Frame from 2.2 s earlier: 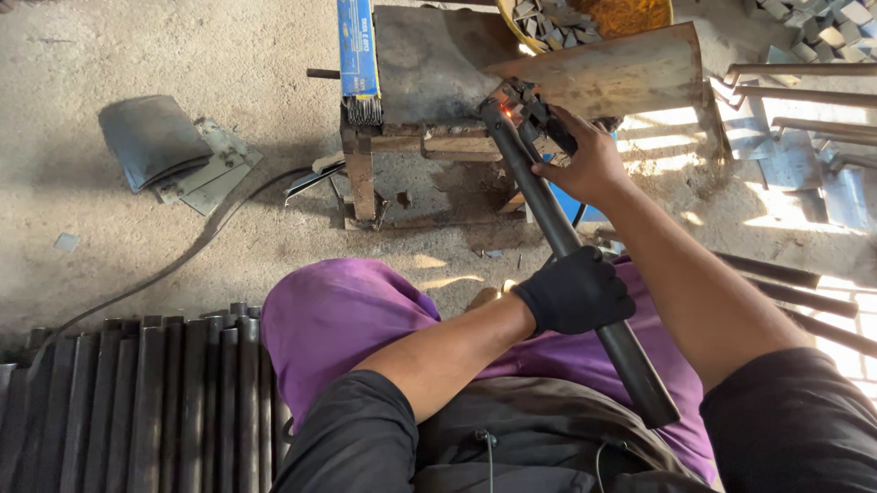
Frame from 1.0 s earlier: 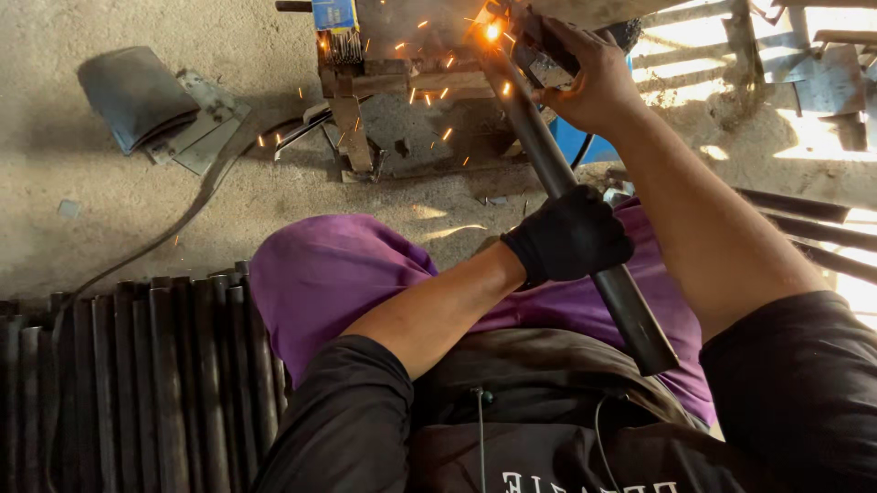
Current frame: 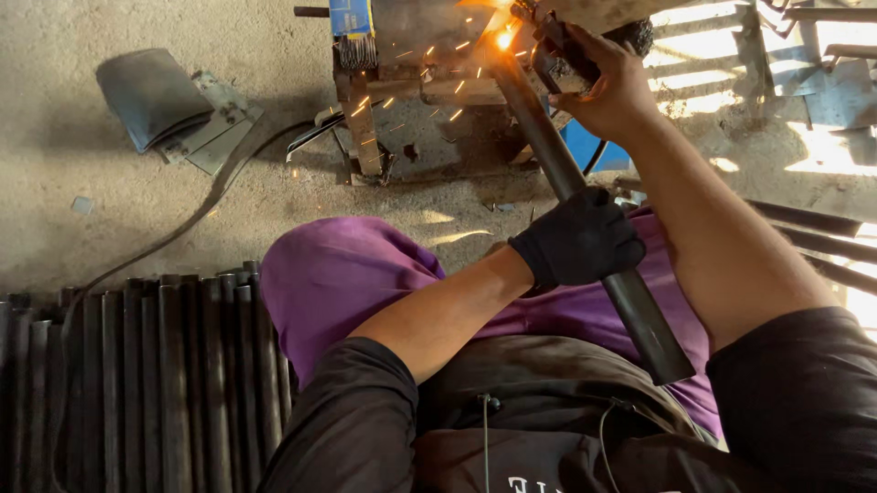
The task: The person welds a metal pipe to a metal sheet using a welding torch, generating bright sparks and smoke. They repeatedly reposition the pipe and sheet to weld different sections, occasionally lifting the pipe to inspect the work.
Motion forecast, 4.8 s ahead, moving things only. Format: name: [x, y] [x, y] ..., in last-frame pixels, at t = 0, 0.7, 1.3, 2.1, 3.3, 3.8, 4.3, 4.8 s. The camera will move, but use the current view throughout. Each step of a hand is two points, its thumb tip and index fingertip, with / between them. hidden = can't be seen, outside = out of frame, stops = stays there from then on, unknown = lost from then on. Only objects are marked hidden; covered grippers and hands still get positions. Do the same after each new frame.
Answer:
steel pipe with curved metal sheet attached: [569, 181] [516, 146] [488, 142] [520, 143] [514, 147] [508, 141] [513, 148] [513, 152]
black welding electrode holder with cable: [565, 47] [595, 77] [531, 137] [561, 81] hidden [523, 70] [498, 68] [501, 68]
left hand: [621, 255]/[617, 251] [570, 216]/[570, 213] [536, 212]/[539, 211] [568, 217]/[563, 217] [561, 210]/[555, 213] [550, 215]/[538, 219] [557, 220]/[551, 222] [553, 222]/[552, 223]
right hand: [555, 105]/[574, 26] [577, 129]/[609, 59] [522, 174]/[541, 119] [573, 117]/[569, 68] [841, 159]/[848, 133] [540, 98]/[540, 63] [515, 103]/[511, 75] [511, 100]/[510, 74]

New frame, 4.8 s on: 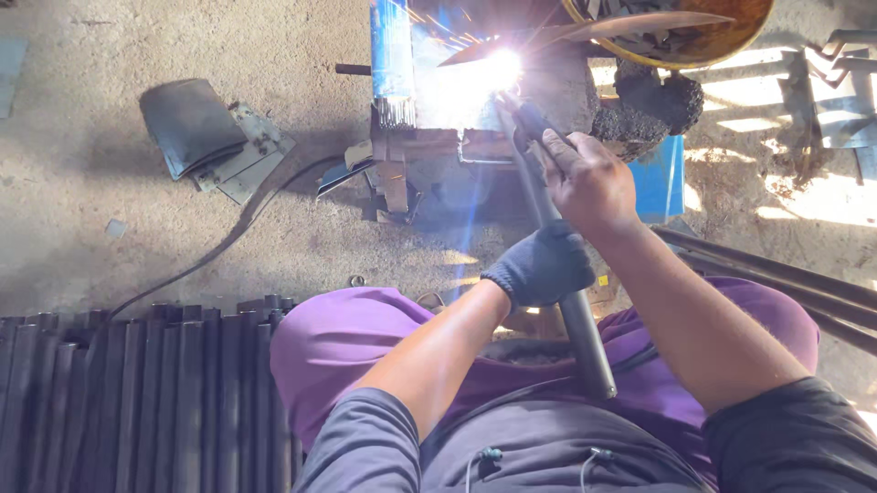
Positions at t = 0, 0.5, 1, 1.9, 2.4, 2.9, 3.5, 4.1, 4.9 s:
steel pipe with curved metal sheet attached: [543, 205] [545, 207] [542, 202] [541, 201] [488, 186] [456, 154] [457, 146] [445, 147] [426, 144]
black welding electrode holder with cable: [537, 126] [531, 127] [536, 126] [565, 121] [636, 122] [597, 144] [579, 145] stops
left hand: [577, 283]/[576, 284] [581, 277]/[576, 275] [571, 282]/[570, 282] [567, 279]/[567, 278] [524, 229]/[520, 212] [488, 176]/[454, 136] [505, 153]/[475, 119] [489, 148]/[468, 120] [471, 140]/[450, 114]
right hand: [545, 158]/[547, 133] [550, 161]/[544, 136] [550, 159]/[545, 134] [576, 147]/[584, 113] [650, 146]/[665, 111] [611, 159]/[618, 143] [592, 159]/[595, 144] [591, 158]/[596, 141] [589, 165]/[590, 147]

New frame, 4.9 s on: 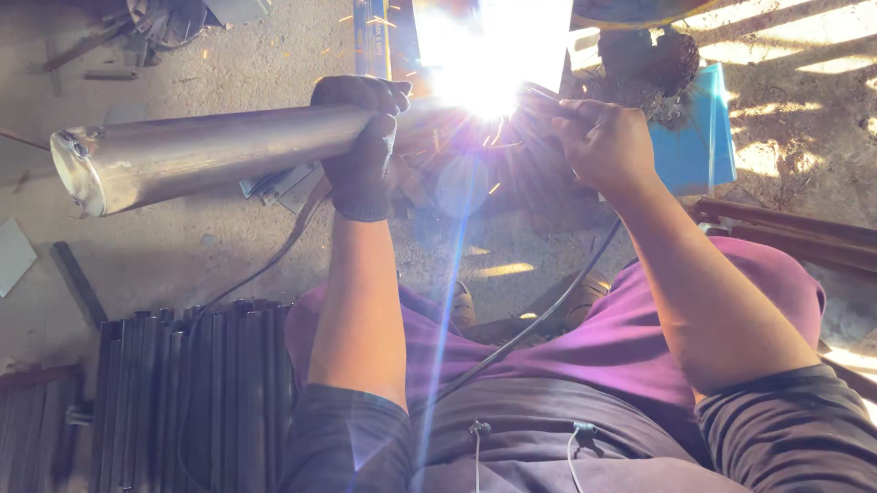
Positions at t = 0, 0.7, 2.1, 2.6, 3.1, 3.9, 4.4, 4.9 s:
steel pipe with curved metal sheet attached: [354, 126] [354, 113] [344, 72] [341, 69] [325, 86] [329, 76] stops
black welding electrode holder with cable: [548, 108] [542, 108] [532, 106] [533, 109] [532, 104] [525, 108] [529, 105] [527, 119]
left hand: [393, 117]/[369, 98] [394, 88]/[366, 82] [387, 41]/[355, 47] [382, 40]/[357, 46] [356, 56]/[333, 62] [362, 43]/[341, 51] [359, 45]/[335, 51] [364, 46]/[335, 41]
right hand: [559, 122]/[564, 104] [553, 121]/[561, 101] [543, 121]/[551, 106] [538, 119]/[545, 106] [546, 117]/[553, 99] [538, 127]/[545, 111] [546, 123]/[553, 107] [538, 140]/[544, 124]

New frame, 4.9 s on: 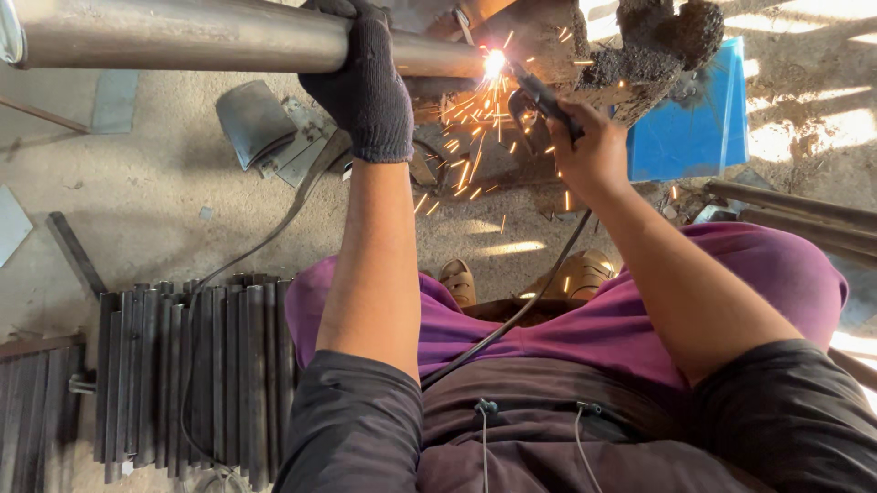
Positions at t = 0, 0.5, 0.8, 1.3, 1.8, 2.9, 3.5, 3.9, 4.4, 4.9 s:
steel pipe with curved metal sheet attached: [340, 44] [333, 49] [330, 46] [332, 47] [329, 45] [468, 9] [451, 3] stops
black welding electrode holder with cable: [543, 99] [541, 110] [543, 116] [542, 116] [543, 107] [647, 76] [687, 60] [687, 51] [660, 64] [624, 77]
thin welding rod: hidden hidden hidden hidden hidden hidden hidden hidden [325, 172] [394, 152]
left hand: [373, 16]/[343, 9] [376, 11]/[351, 20] [381, 13]/[354, 18] [382, 12]/[356, 19] [375, 6]/[351, 8] outside [348, 97]/[346, 99] [348, 90]/[346, 97] [305, 253]/[303, 266] [341, 121]/[350, 132]
right hand: [553, 122]/[561, 105] [553, 138]/[561, 118] [552, 139]/[559, 120] [550, 140]/[559, 119] [561, 125]/[569, 109] [627, 125]/[660, 69] [650, 100]/[685, 79] [651, 94]/[678, 76] [632, 103]/[660, 79] [594, 122]/[618, 80]

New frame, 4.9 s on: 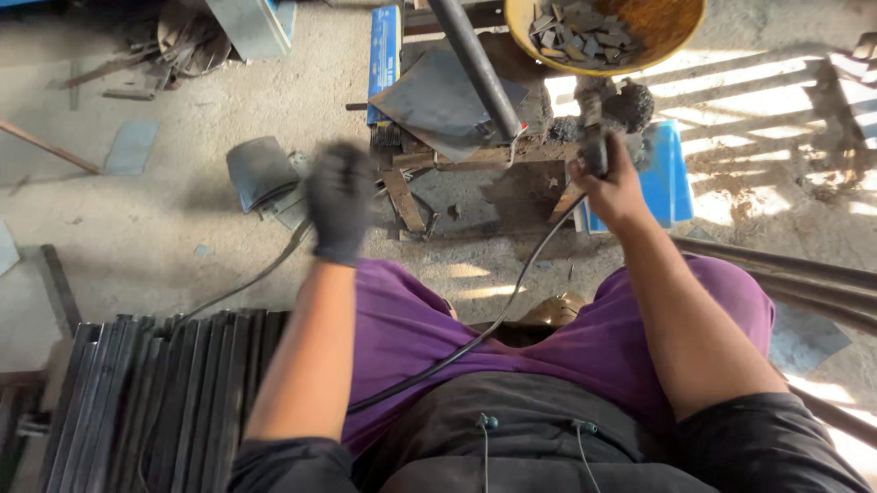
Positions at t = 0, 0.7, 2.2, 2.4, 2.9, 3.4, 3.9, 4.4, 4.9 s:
steel pipe with curved metal sheet attached: [473, 58] [473, 58] [446, 35] [446, 45] [447, 51] [396, 131] [411, 188] [460, 207] [457, 205]
black welding electrode holder with cable: [593, 134] [576, 160] [669, 176] [676, 173] [685, 164] [646, 167] [602, 162] [629, 153] [674, 142]
thin welding rod: [401, 182] [509, 156] [633, 58] [634, 65] [639, 58] [556, 113] [519, 110] [543, 105] [592, 96]
left hand: [363, 148]/[369, 158] [468, 189]/[475, 177] outside outside outside [416, 117]/[402, 116] [432, 223]/[417, 213] [487, 247]/[494, 243] [490, 220]/[496, 219]
right hand: [570, 168]/[589, 137] [560, 181]/[579, 152] [675, 162]/[661, 170] [672, 166]/[664, 171] [671, 167]/[675, 165] [600, 206]/[670, 144] [563, 209]/[616, 139] [584, 198]/[646, 132] [624, 189]/[685, 131]

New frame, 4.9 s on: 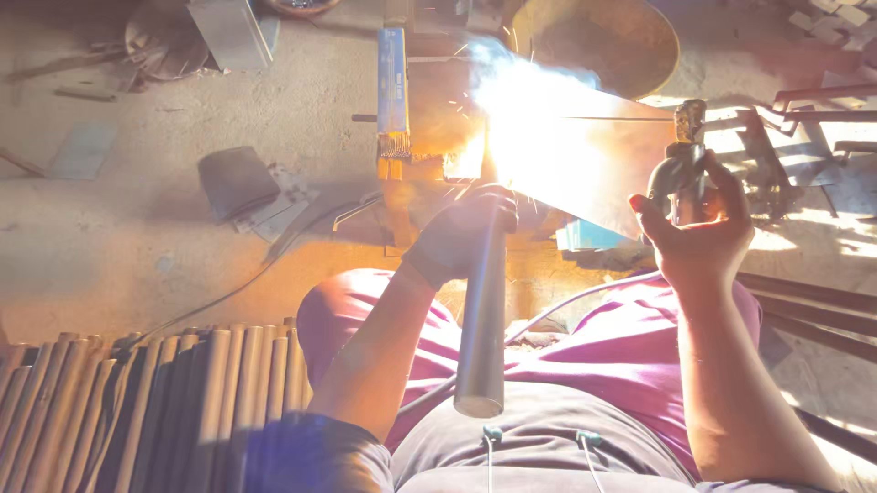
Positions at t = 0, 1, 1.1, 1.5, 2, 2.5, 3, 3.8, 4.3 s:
black welding electrode holder with cable: [685, 167] [616, 162] [613, 161] [636, 162] [618, 160] [616, 142] [623, 137] [623, 134] [618, 149]
thin welding rod: [610, 118] [541, 112] [537, 111] [559, 107] [545, 121] [537, 105] [541, 97] [546, 98] [545, 109]
right hand: [637, 208]/[693, 158] [577, 206]/[631, 142] [576, 207]/[629, 145] [593, 200]/[656, 147] [598, 203]/[643, 144] [586, 185]/[632, 116] [591, 183]/[644, 119] [591, 184]/[640, 123] [587, 195]/[638, 136]

